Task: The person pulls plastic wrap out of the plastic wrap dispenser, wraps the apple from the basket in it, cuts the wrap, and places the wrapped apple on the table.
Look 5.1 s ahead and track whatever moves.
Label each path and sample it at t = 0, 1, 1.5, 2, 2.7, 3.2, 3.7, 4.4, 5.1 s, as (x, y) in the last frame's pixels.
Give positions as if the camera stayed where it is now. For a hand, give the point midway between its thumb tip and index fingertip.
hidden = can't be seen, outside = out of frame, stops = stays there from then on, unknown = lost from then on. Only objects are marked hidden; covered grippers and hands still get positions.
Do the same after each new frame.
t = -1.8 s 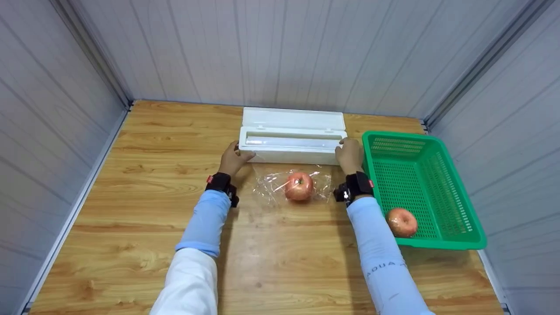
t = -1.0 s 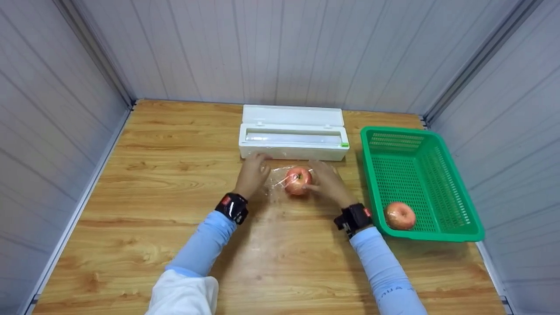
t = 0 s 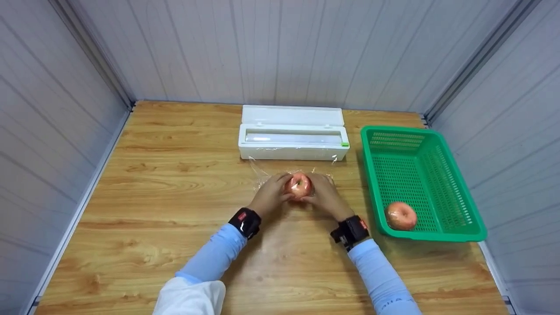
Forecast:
red apple: (299, 186) (298, 208) (300, 215) (298, 211) (296, 203) (295, 198) (293, 195) (292, 184) (298, 190)
clear plastic wrap sheet: (293, 179) (294, 190) (293, 197) (293, 193) (292, 191) (291, 191) (286, 191) (277, 185) (281, 185)
left hand: (291, 184) (290, 205) (291, 210) (290, 201) (287, 195) (289, 184) (278, 174) (250, 172) (247, 178)
right hand: (298, 185) (298, 207) (300, 214) (300, 205) (297, 191) (296, 195) (292, 196) (291, 183) (294, 188)

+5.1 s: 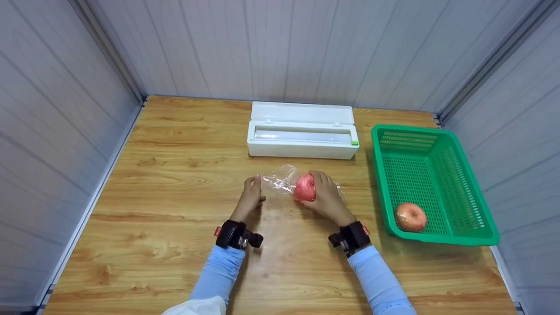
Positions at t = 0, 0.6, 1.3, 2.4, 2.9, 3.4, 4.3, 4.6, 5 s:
red apple: (305, 188) (313, 193) (323, 195) (318, 196) (314, 195) (311, 193) (314, 193) (309, 196) (299, 196)
clear plastic wrap sheet: (289, 183) (299, 186) (303, 185) (300, 188) (298, 187) (300, 188) (298, 189) (307, 194) (301, 194)
left hand: (255, 175) (285, 174) (273, 170) (283, 170) (281, 172) (288, 177) (279, 174) (292, 177) (297, 182)
right hand: (302, 186) (310, 191) (320, 194) (316, 195) (311, 193) (308, 192) (311, 192) (306, 194) (298, 196)

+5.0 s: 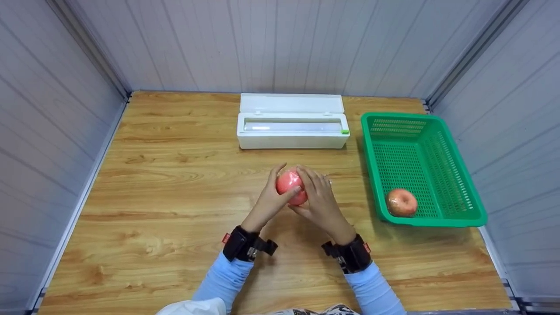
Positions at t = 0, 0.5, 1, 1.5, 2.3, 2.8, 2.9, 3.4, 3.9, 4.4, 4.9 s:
red apple: (291, 186) (284, 183) (285, 185) (285, 186) (285, 189) (288, 191) (289, 192) (295, 192) (299, 193) (303, 193) (310, 193)
clear plastic wrap sheet: (293, 185) (306, 182) (307, 183) (308, 182) (308, 184) (309, 187) (310, 188) (309, 184) (307, 188) (309, 189) (314, 191)
left hand: (289, 173) (279, 170) (279, 174) (280, 176) (280, 180) (284, 181) (284, 182) (287, 181) (288, 184) (291, 183) (296, 185)
right hand: (290, 187) (329, 170) (324, 178) (336, 172) (337, 165) (327, 171) (327, 172) (323, 173) (319, 173) (316, 174) (325, 172)

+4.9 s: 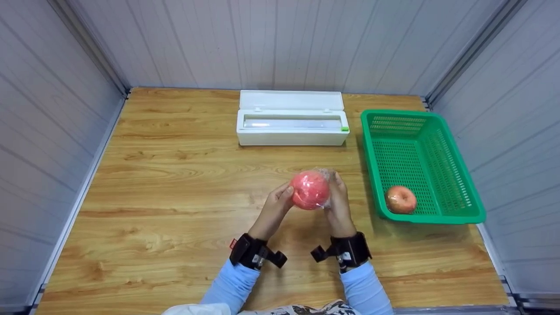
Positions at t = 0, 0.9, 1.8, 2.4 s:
red apple: (310, 190) (318, 186) (382, 169) (402, 165)
clear plastic wrap sheet: (313, 188) (319, 185) (382, 167) (402, 164)
left hand: (295, 182) (308, 178) (370, 161) (393, 155)
right hand: (325, 169) (321, 176) (380, 162) (403, 157)

